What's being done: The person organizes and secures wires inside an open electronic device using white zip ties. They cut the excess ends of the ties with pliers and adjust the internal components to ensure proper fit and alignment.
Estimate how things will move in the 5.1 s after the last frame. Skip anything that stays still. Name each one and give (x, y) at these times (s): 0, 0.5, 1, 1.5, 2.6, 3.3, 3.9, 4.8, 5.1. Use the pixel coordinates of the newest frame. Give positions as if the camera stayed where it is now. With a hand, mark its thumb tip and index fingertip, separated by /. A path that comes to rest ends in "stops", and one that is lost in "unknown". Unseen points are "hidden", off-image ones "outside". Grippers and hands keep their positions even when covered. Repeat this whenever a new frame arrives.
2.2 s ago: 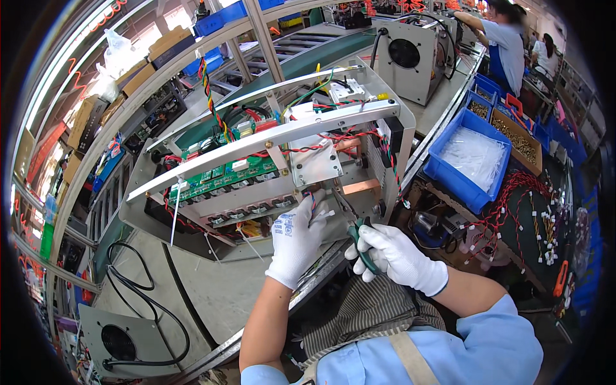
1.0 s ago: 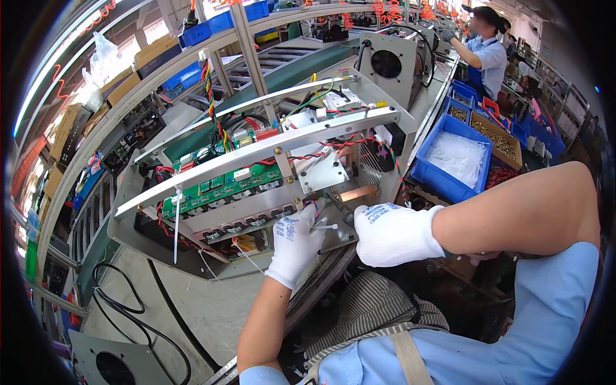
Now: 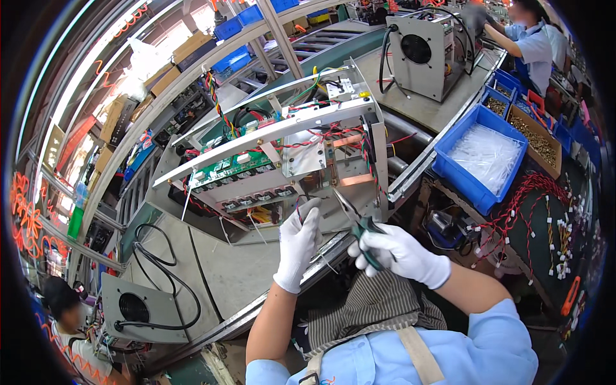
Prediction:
green-handled pliers: (360, 225) (346, 214) (345, 212) (355, 205) hidden hidden hidden hidden hidden
red and blue twisted wire: (299, 207) (310, 197) (320, 193) (299, 213) (317, 233) (299, 258) (293, 200) stops
left hand: (316, 209)/(318, 201) (324, 204)/(319, 188) (325, 203)/(325, 189) (311, 215)/(310, 206) (297, 211)/(321, 201) (325, 257)/(326, 241) (305, 200)/(312, 182) (306, 194)/(313, 177) (309, 193)/(315, 178)
right hand: (367, 234)/(360, 243) (340, 240)/(351, 237) (349, 242)/(365, 229) (357, 233)/(365, 231) (564, 167)/(568, 163) (339, 243)/(336, 238) (341, 224)/(341, 193) (328, 212)/(323, 183) (324, 210)/(321, 181)

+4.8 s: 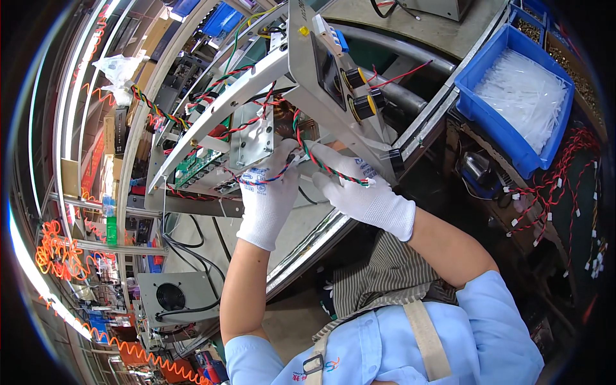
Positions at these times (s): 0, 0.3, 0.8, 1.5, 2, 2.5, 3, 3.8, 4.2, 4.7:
open grey welding machine chassis: (269, 125) (269, 125) (269, 125) (269, 125) (271, 140) (281, 133) (254, 135) (236, 151) (228, 150) (231, 161)
red and blue twisted wire: (268, 179) (269, 179) (270, 174) (304, 191) (329, 203) stops
left hand: (289, 165)/(294, 144) (292, 164)/(296, 145) (298, 164)/(296, 147) (309, 231)/(308, 213) (291, 215)/(303, 207) (192, 209)/(182, 208) (168, 212)/(169, 194) (254, 232)/(247, 223) (221, 221)/(219, 212) (236, 224)/(238, 211)
right hand: (320, 182)/(311, 146) (317, 178)/(309, 144) (339, 197)/(336, 164) (427, 148)/(416, 125) (418, 120)/(409, 89) (378, 67)/(369, 55) (329, 107)/(324, 94) (320, 160)/(323, 130) (322, 157)/(322, 130) (321, 159)/(319, 133)

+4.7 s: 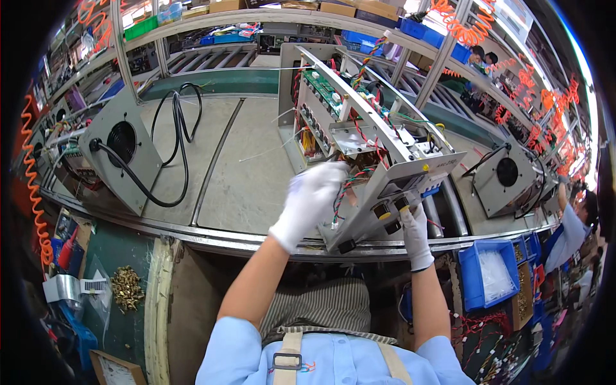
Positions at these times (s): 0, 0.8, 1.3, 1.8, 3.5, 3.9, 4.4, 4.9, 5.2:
open grey welding machine chassis: (361, 144) (329, 132) (335, 142) (335, 142) (274, 112) (309, 146) (303, 148) (287, 146) (296, 150)
white-sleeved cable with red wires: hidden hidden hidden hidden (415, 196) (415, 196) (415, 196) (415, 196) (426, 205)
thin white zip tie: (258, 155) (246, 146) hidden hidden hidden hidden hidden hidden hidden
left hand: (337, 184)/(341, 177) (243, 157)/(238, 154) (230, 237)/(234, 231) (236, 209)/(241, 211) (174, 119)/(177, 114) (146, 103)/(155, 104) (150, 93)/(158, 91) (135, 100)/(140, 89) (145, 91)/(156, 88)
right hand: (401, 209)/(403, 194) (355, 218)/(364, 204) (371, 232)/(388, 215) (395, 241)/(414, 222) (349, 85)/(351, 85) (409, 149)/(414, 148) (433, 112)/(425, 125) (477, 142)/(461, 146) (474, 179)/(462, 181)

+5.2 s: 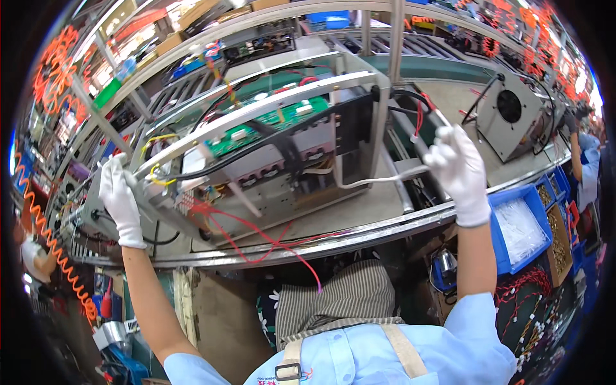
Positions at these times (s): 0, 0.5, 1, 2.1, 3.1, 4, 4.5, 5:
white-sleeved cable with red wires: (404, 175) (423, 186) (329, 182) (338, 171) (263, 32) (280, 45) (267, 49) (292, 40)
left hand: (113, 161)/(122, 154) (244, 225)/(258, 202) (262, 135)/(258, 139) (310, 86)/(295, 90) (156, 9)/(145, 10) (210, 130)/(210, 130) (206, 139)/(211, 135) (221, 121)/(235, 99)
right hand: (459, 129)/(443, 136) (554, 187)/(545, 163) (331, 203)/(339, 213) (308, 133)/(322, 147) (305, 66)/(306, 73) (281, 63)/(296, 73) (288, 71)/(301, 77) (299, 65)/(312, 75)

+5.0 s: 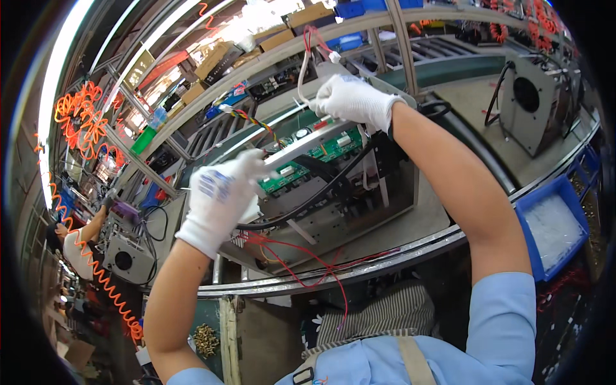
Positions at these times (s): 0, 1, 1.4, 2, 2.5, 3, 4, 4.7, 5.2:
open grey welding machine chassis: (322, 183) (322, 183) (322, 183) (294, 199) (302, 191) (308, 189) stops
white-sleeved cable with red wires: (301, 85) (305, 134) (267, 156) (260, 156) stops
thick black power cable: (318, 195) (318, 195) (318, 195) (318, 195) (290, 187) (289, 164) (304, 162) (295, 166) (268, 184)
white zip tie: hidden hidden hidden hidden (286, 263) (310, 232) (348, 225) (319, 161) (332, 148)
left hand: (251, 172)/(261, 151) (281, 148)/(277, 151) (231, 170)/(230, 165) (190, 206)/(192, 201) (248, 190)/(264, 210) (269, 165)/(297, 176) (351, 170)/(359, 178) (346, 160)/(354, 161) (332, 157)/(341, 154)
right hand: (313, 109)/(327, 115) (336, 128)/(340, 129) (338, 141)/(354, 137) (323, 155)/(350, 151) (347, 184)/(339, 147) (340, 164)/(345, 152) (348, 164)/(349, 153) (346, 166)/(339, 144) (344, 167)/(340, 144)

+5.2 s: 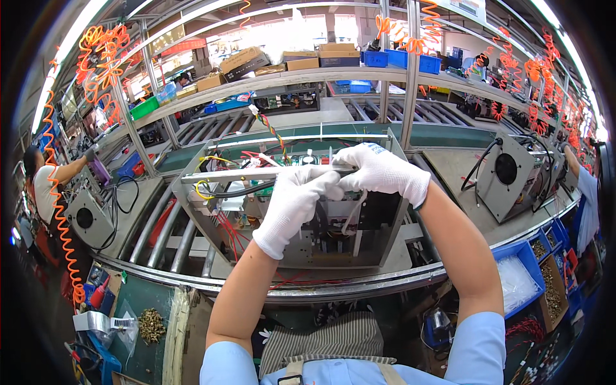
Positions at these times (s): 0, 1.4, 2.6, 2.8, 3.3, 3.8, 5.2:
thick black power cable: (265, 186) (268, 184) (292, 180) (297, 178) (297, 178) (297, 178) (280, 180)
white zip tie: hidden hidden hidden (340, 232) (323, 247) (273, 229) (262, 170)
left hand: (332, 177)/(339, 178) (339, 174)/(340, 188) (340, 202)/(344, 203) (338, 245)/(346, 238) (307, 251)/(314, 246) (272, 246)/(275, 240) (260, 189)/(264, 179)
right hand: (338, 189)/(337, 171) (334, 189)/(340, 172) (348, 184)/(335, 150) (344, 242)/(334, 214) (331, 223)/(327, 222) (306, 240)/(313, 232) (280, 191)/(276, 169)

